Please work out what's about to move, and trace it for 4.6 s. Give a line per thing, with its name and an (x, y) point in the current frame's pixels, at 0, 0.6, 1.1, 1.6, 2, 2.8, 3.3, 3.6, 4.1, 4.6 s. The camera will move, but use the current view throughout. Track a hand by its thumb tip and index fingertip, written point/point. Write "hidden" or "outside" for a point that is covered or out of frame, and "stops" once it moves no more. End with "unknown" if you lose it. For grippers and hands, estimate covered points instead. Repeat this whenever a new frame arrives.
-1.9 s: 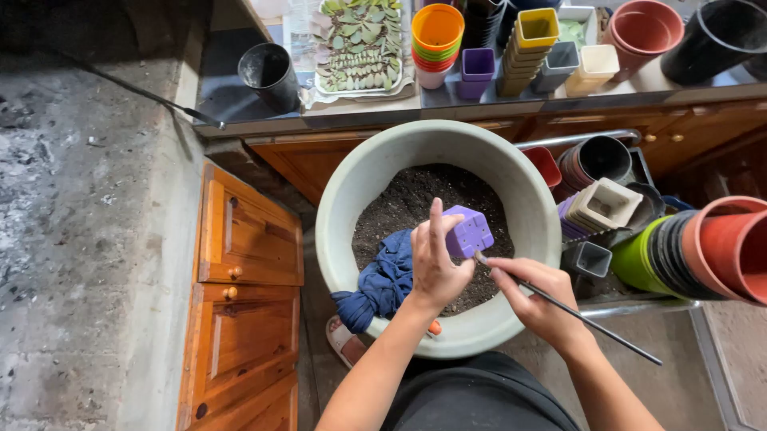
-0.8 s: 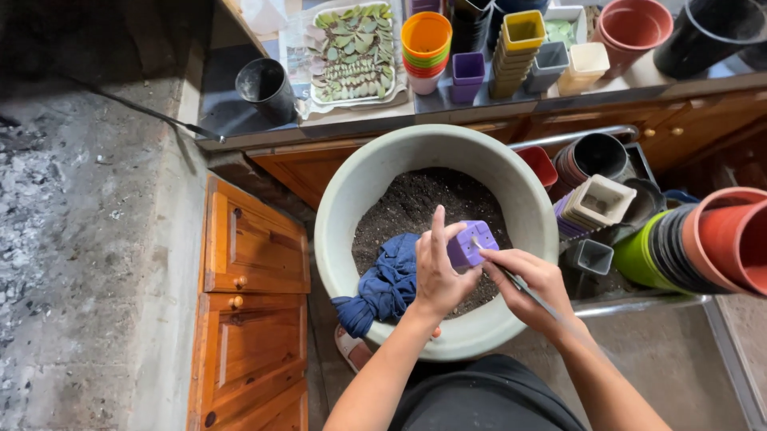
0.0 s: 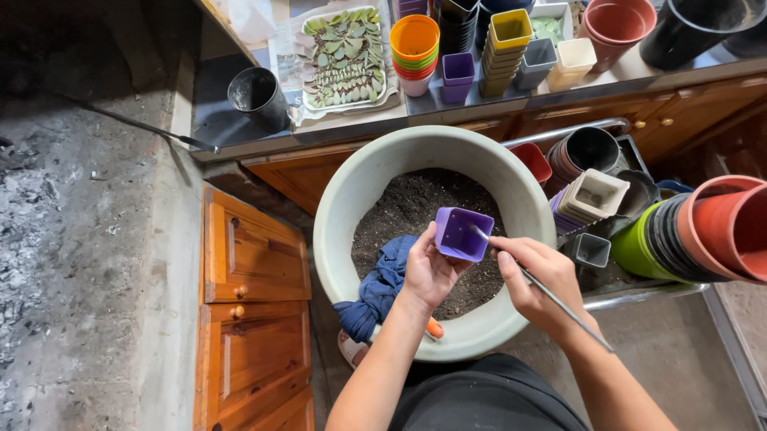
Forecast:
small purple square pot: (463, 235) (468, 237) (468, 239) (425, 221) (450, 211) (464, 201) (473, 232) (420, 237) (397, 247) (399, 239)
long black paintbrush: (542, 289) (517, 273) (515, 259) (572, 236) (501, 236) (543, 208) (513, 223) (518, 246) (513, 258) (517, 263)
left hand: (433, 222)/(454, 231) (440, 224)/(454, 232) (443, 225)/(457, 236) (441, 231)/(399, 200) (458, 231)/(415, 187) (464, 223)/(430, 188) (487, 261)/(467, 217) (421, 235)/(412, 226) (393, 241)/(393, 239) (396, 231)/(397, 231)
right hand: (503, 248)/(487, 244) (480, 240)/(471, 241) (482, 234)/(479, 233) (554, 232)/(544, 223) (501, 249)/(485, 224) (527, 216)/(515, 203) (493, 244)/(486, 238) (516, 250)/(512, 236) (525, 256)/(532, 252) (540, 261)/(544, 259)

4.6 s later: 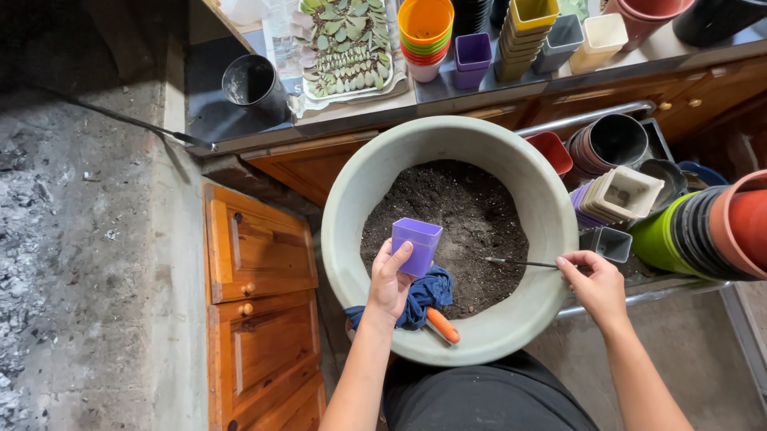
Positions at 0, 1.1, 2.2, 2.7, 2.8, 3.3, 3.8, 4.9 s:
small purple square pot: (415, 247) (404, 255) (429, 276) (421, 266) (420, 264) (408, 252) (417, 241) (423, 246)
blue cloth: (417, 297) (417, 297) (370, 325) (380, 320) (386, 316) (409, 300) (407, 284) (410, 299)
left hand: (411, 239)/(411, 237) (399, 257)/(402, 239) (439, 285)/(428, 262) (439, 281)/(414, 257) (439, 278)/(414, 252) (425, 270)/(403, 245) (429, 255)/(410, 238) (427, 271)/(414, 240)
right hand: (560, 261)/(564, 259) (531, 257)/(537, 253) (439, 286)/(432, 254) (437, 263)/(448, 253) (435, 262)/(442, 239) (425, 259)/(429, 249) (413, 256)/(433, 233) (411, 269)/(436, 241)

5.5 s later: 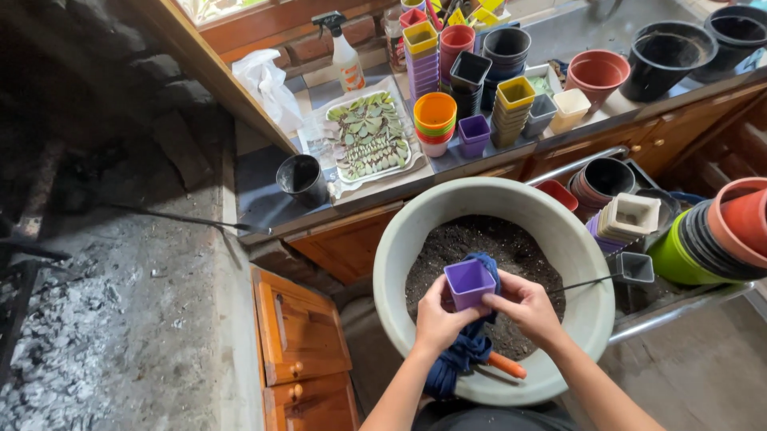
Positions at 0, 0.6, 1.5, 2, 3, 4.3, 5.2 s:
small purple square pot: (470, 285) (466, 288) (479, 274) (474, 117) (476, 130) stops
small gray square pot: (632, 268) (632, 268) (632, 268) (632, 268) hidden (644, 291) (647, 325)
left hand: (488, 311)/(463, 275) (480, 319)/(460, 273) (480, 290)/(454, 262) (431, 337)/(418, 322) (428, 334)/(425, 328) (415, 340)/(414, 337) (443, 333)/(435, 325)
right hand: (478, 297)/(482, 266) (472, 315)/(471, 263) (475, 294)/(480, 250) (491, 121)/(470, 98) (479, 159)/(474, 130) (666, 298)/(664, 297) (678, 334)/(683, 326)

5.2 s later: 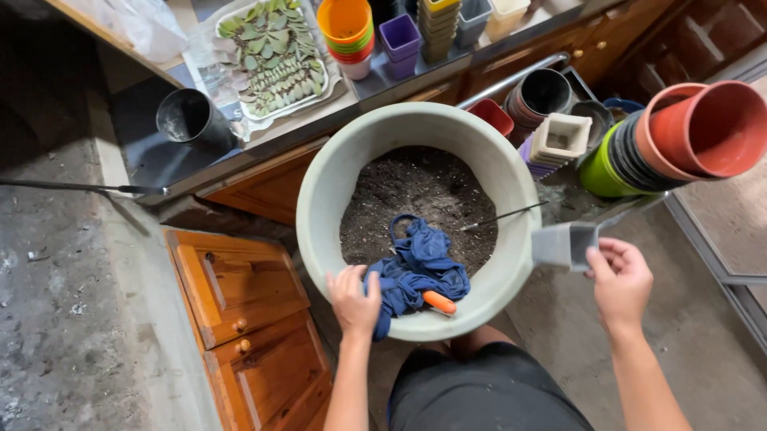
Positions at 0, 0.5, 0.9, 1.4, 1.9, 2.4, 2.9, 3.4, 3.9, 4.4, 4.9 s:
long black paintbrush: (503, 215) (503, 215) (503, 215) (520, 224) (554, 243) (520, 264) (522, 263) (512, 268) (511, 279) (501, 276) (500, 290)
small gray square pot: (564, 247) (449, 288) (433, 244) (478, 242) (451, 229) (456, 225) (453, 229) (446, 242) stops
left hand: (373, 274)/(366, 267) (458, 313)/(430, 276) (446, 245)/(421, 241) (495, 262)/(457, 240) (462, 246)/(424, 222) (448, 248)/(428, 216) (446, 254)/(425, 221) (429, 265)/(422, 230) (433, 272)/(425, 234) (432, 274)/(423, 233) (443, 273)/(417, 230)
right hand: (592, 250)/(598, 243) (475, 282)/(475, 269) (544, 236)/(545, 228) (501, 221)/(499, 216) (594, 251)/(577, 245) (490, 263)/(474, 251) (492, 255)/(482, 248) (476, 259)/(467, 252) (476, 277)/(466, 266) (473, 276)/(465, 267) (465, 293)/(456, 283)

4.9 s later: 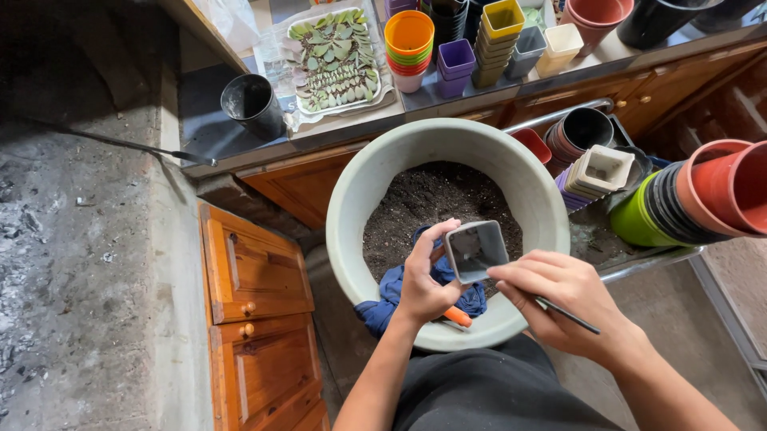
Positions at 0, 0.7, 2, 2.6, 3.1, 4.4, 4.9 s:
long black paintbrush: (533, 297) (526, 300) (513, 309) (526, 300) (533, 297) (516, 295) (515, 289)
left hand: (475, 274)/(456, 227) (471, 275)/(456, 230) (472, 282)/(453, 236) (474, 279)/(455, 236) (455, 280)/(457, 236) stops
right hand: (501, 287)/(492, 278) (493, 289)/(482, 277) (488, 291)/(482, 282) (495, 283)/(487, 281) (501, 288)/(488, 278) (486, 282)/(481, 288) (493, 280)/(489, 284)

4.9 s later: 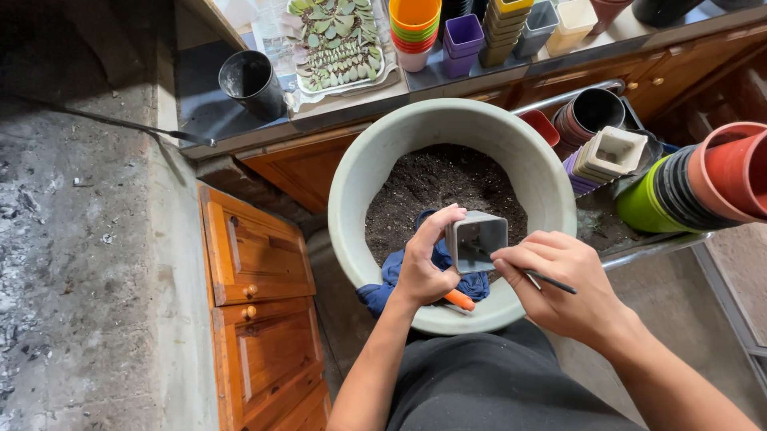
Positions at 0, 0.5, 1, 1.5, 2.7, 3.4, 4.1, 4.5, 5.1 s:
long black paintbrush: (523, 269) (529, 272) (519, 273) (522, 274) (530, 277) (518, 264) (544, 238) (543, 231) (529, 238)
small gray square pot: (477, 242) (477, 242) (473, 239) (473, 233) (440, 203) (452, 203) (454, 195) (447, 192) (459, 204)
left hand: (458, 263)/(462, 218) (459, 263)/(461, 219) (452, 259)/(459, 215) (454, 253)/(459, 208) (421, 203)/(448, 203) (434, 199)/(460, 203) (435, 193)/(461, 197) (431, 187)/(447, 197) (446, 190)/(461, 210)
right hand: (499, 260)/(495, 264) (497, 262)/(489, 268) (498, 264)/(496, 267) (500, 265)/(498, 268) (510, 275)/(502, 257) (501, 263)/(490, 247) (535, 231)/(536, 237) (528, 225)/(526, 224) (506, 235)/(503, 230)

